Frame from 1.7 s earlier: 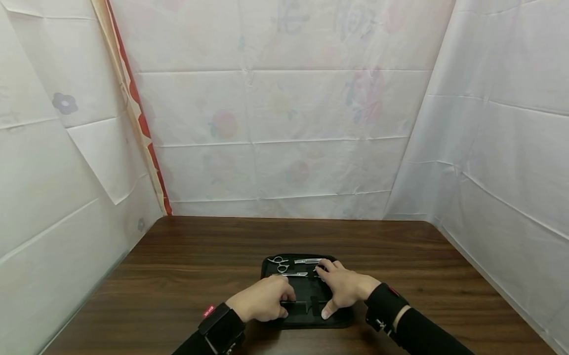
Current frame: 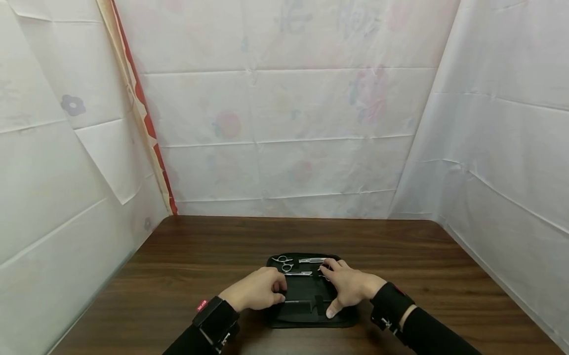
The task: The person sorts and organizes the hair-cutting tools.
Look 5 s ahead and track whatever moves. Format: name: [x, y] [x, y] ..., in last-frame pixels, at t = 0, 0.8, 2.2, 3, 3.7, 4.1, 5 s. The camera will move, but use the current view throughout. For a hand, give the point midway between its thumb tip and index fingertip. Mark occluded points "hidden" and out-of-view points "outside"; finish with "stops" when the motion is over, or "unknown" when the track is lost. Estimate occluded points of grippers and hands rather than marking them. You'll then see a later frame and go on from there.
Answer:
black zippered tool case: [311, 290] [310, 289] [309, 289] [309, 289] [309, 289] [310, 289] [307, 273]
left hand: [278, 299] [278, 274] [267, 262] [270, 259] [270, 261] [270, 261] [270, 246]
right hand: [314, 292] [313, 278] [323, 258] [326, 258] [325, 259] [324, 261] [323, 247]

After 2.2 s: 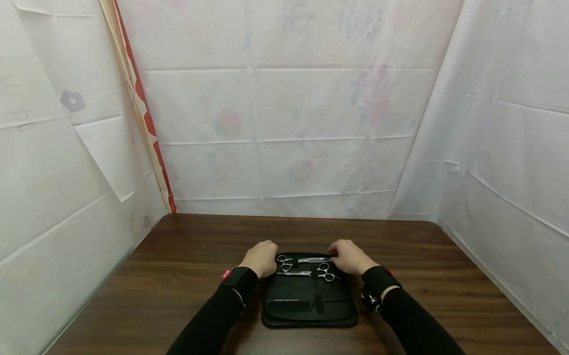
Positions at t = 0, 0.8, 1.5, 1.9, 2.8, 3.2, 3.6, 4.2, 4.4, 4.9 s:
black zippered tool case: [309, 289] [309, 289] [309, 289] [309, 289] [307, 273] stops
left hand: [267, 262] [270, 258] [270, 260] [270, 260] [270, 246] [269, 247] [268, 247] [269, 244] [270, 248] [278, 254]
right hand: [323, 258] [326, 257] [325, 259] [324, 261] [323, 247] [326, 249] [326, 249] [327, 247] [326, 249] [317, 252]

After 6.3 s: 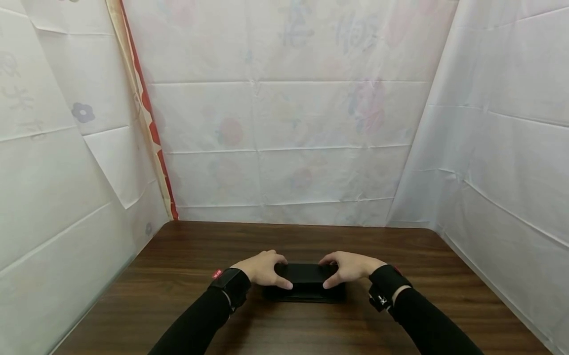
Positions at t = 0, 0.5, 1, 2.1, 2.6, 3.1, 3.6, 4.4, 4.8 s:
right hand: [314, 276] [313, 278] [312, 276] [313, 278] [313, 279] [313, 277] [328, 266] [338, 271] [337, 271]

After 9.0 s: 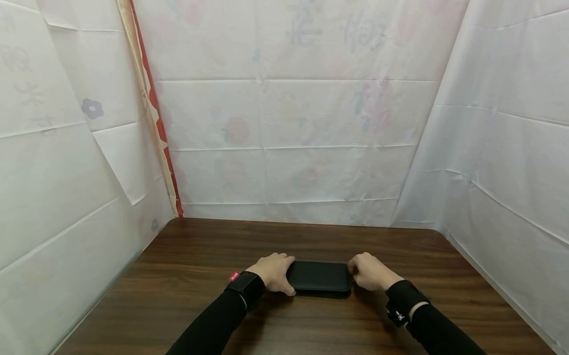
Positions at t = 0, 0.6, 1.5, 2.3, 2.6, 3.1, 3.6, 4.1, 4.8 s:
right hand: [351, 277] [351, 277] [351, 283] [353, 285] [353, 284] [354, 285] [354, 287] [355, 289] [353, 292]

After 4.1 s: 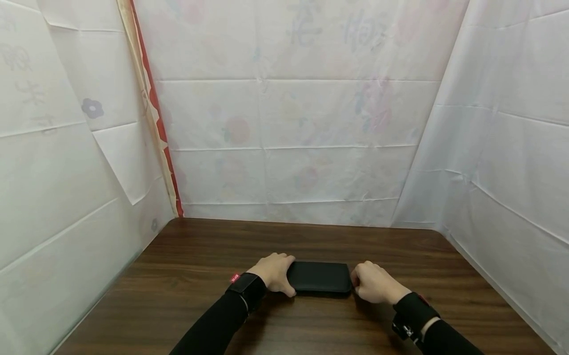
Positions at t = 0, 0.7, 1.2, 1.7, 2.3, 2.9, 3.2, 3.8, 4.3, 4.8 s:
right hand: [355, 289] [353, 292] [349, 296] [348, 298] [347, 299] [345, 300] [345, 301] [344, 301] [342, 302] [335, 304]

